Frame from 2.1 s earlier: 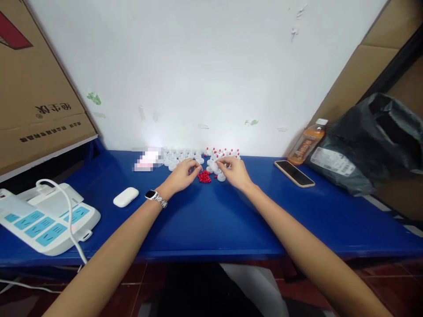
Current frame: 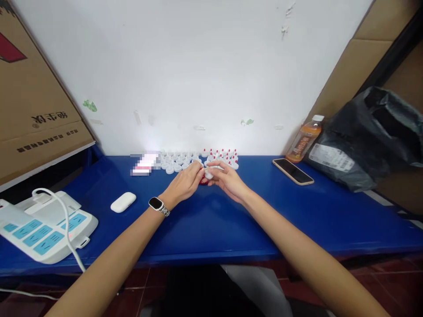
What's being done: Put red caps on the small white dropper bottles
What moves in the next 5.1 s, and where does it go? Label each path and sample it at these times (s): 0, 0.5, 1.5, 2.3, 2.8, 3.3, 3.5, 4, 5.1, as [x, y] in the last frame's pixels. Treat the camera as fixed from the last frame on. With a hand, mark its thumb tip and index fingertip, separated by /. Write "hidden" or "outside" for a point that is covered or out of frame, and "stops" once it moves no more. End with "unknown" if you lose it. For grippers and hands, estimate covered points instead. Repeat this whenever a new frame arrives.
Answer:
small white dropper bottle: [209, 174] [213, 179] [215, 171] [194, 167] hidden hidden hidden hidden hidden
small white dropper bottle: hidden hidden hidden hidden hidden hidden hidden [211, 158] [211, 172]
small red cap: hidden hidden hidden [208, 195] [200, 198] [201, 186] [202, 178] hidden hidden
left hand: [204, 170]/[201, 177] [210, 178]/[208, 182] [208, 176]/[207, 176] [190, 170]/[189, 174] [204, 204]/[200, 196] [205, 190]/[203, 192] [203, 178]/[204, 179] [214, 158]/[212, 158] [209, 172]/[213, 169]
right hand: [209, 168]/[209, 166] [210, 166]/[210, 173] [211, 169]/[211, 169] [196, 166]/[192, 164] [207, 178]/[206, 181] [222, 165]/[221, 169] [224, 164]/[223, 169] [228, 162]/[225, 167] [210, 164]/[208, 176]

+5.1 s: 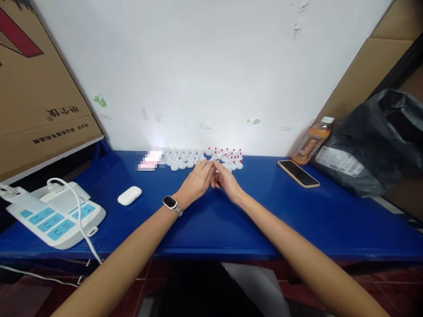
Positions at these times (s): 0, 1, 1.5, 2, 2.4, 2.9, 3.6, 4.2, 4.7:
small white dropper bottle: [215, 170] [212, 168] [196, 167] [203, 174] [201, 173] [199, 173] [198, 172] [196, 172] [191, 169]
small red cap: hidden hidden [221, 189] [222, 188] [216, 187] [214, 183] [215, 185] [216, 176] [205, 170]
left hand: [213, 170]/[218, 168] [216, 173]/[218, 165] [201, 168]/[202, 170] [209, 175]/[208, 176] [207, 174]/[207, 175] [206, 174]/[205, 175] [205, 173]/[204, 173] [202, 171]/[201, 173] [197, 172]/[197, 167]
right hand: [214, 162]/[213, 174] [216, 163]/[220, 174] [209, 166]/[214, 173] [224, 190]/[221, 187] [218, 187]/[217, 189] [216, 184]/[214, 179] [218, 185]/[216, 185] [215, 181]/[216, 180] [205, 172]/[206, 171]

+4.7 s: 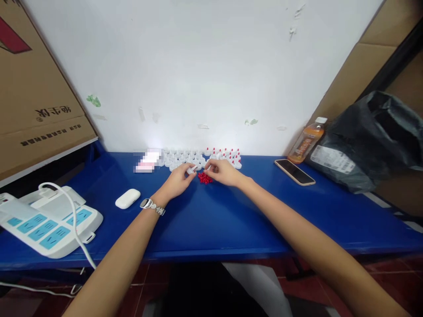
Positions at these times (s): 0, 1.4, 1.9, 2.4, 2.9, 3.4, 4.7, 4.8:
small white dropper bottle: [191, 170] [191, 160] hidden hidden hidden hidden hidden hidden
small white dropper bottle: hidden [217, 153] [209, 152] [206, 166] [184, 158] [196, 167] stops
left hand: [198, 173]/[197, 168] [196, 157]/[195, 158] [200, 162]/[200, 159] [209, 171]/[209, 162] [191, 161]/[189, 155] [199, 171]/[200, 165] [200, 174]/[199, 162] [202, 174]/[199, 164]
right hand: [206, 173]/[206, 172] [217, 152]/[216, 152] [214, 149]/[212, 150] [216, 156]/[216, 166] [227, 153]/[229, 166] [208, 168]/[207, 171] [208, 169]/[207, 170] [203, 166]/[203, 168]

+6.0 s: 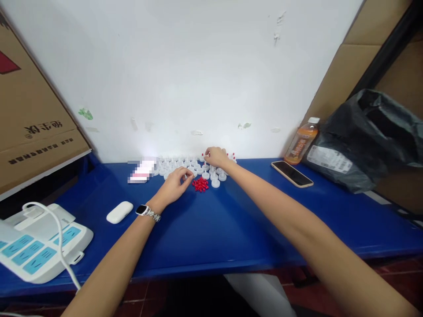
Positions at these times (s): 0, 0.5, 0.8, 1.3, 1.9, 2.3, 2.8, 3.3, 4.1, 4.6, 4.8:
small white dropper bottle: hidden [200, 160] [192, 170] [199, 179] [192, 173] [191, 175] [191, 175] [182, 183] [183, 183] hidden hidden
small red cap: hidden hidden [190, 168] hidden hidden hidden [196, 203] [196, 203] [193, 204] hidden hidden
left hand: [193, 176]/[193, 179] [192, 173]/[190, 166] [197, 174]/[197, 163] [203, 182]/[202, 181] [195, 177]/[194, 175] [195, 179]/[193, 174] [193, 181]/[192, 173] [177, 176]/[180, 175] [185, 177]/[185, 178] [185, 180]/[187, 177] [187, 177]/[185, 173]
right hand: [207, 158]/[206, 157] [201, 155]/[205, 158] [194, 166]/[198, 175] [200, 168]/[202, 181] [207, 167]/[210, 178] [200, 169]/[199, 172] [193, 169]/[195, 171] [185, 179]/[183, 175] [203, 201]/[198, 199] [207, 177]/[205, 176] [210, 167]/[209, 167]

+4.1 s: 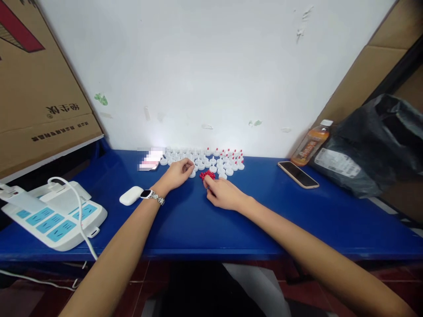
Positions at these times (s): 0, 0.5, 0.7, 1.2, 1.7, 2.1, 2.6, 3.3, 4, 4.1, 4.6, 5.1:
small white dropper bottle: [208, 151] [208, 151] [208, 151] [208, 151] [204, 167] [210, 172] [213, 171] [199, 166] [199, 161] hidden hidden hidden
left hand: [195, 168]/[194, 169] [194, 171]/[195, 168] [196, 169]/[195, 164] [197, 166]/[193, 167] [211, 170]/[210, 163] [215, 176]/[214, 172] [217, 176]/[217, 171] [205, 169]/[203, 167] [204, 169]/[203, 159] [200, 166]/[199, 159] [199, 167]/[199, 162] [201, 168]/[201, 167]
right hand: [211, 192]/[206, 189] [216, 170]/[214, 169] [219, 160]/[218, 161] [208, 149]/[208, 150] [210, 162]/[210, 163] [214, 169]/[217, 179] [216, 161]/[218, 176] [217, 180]/[216, 181] [214, 159]/[212, 161] [211, 159]/[209, 161] [209, 157]/[207, 159] [212, 159]/[210, 161]

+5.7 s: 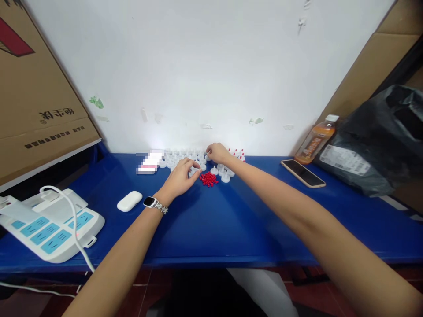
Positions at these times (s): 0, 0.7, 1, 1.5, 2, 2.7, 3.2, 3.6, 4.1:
small white dropper bottle: hidden [218, 154] [218, 153] [211, 164] [212, 170] [201, 168] [210, 164] [210, 161] hidden
left hand: [201, 170]/[201, 170] [206, 167]/[206, 168] [207, 160]/[206, 163] [213, 170]/[211, 158] [217, 176]/[219, 167] [206, 172]/[206, 163] [213, 176]/[208, 155] [208, 173]/[206, 162] [217, 175]/[216, 170]
right hand: [211, 157]/[207, 154] [223, 150]/[222, 150] [218, 150]/[218, 149] [215, 158]/[215, 161] [217, 165]/[219, 174] [219, 173]/[218, 171] [212, 160]/[212, 162] [211, 155]/[210, 154] [226, 153]/[228, 155]

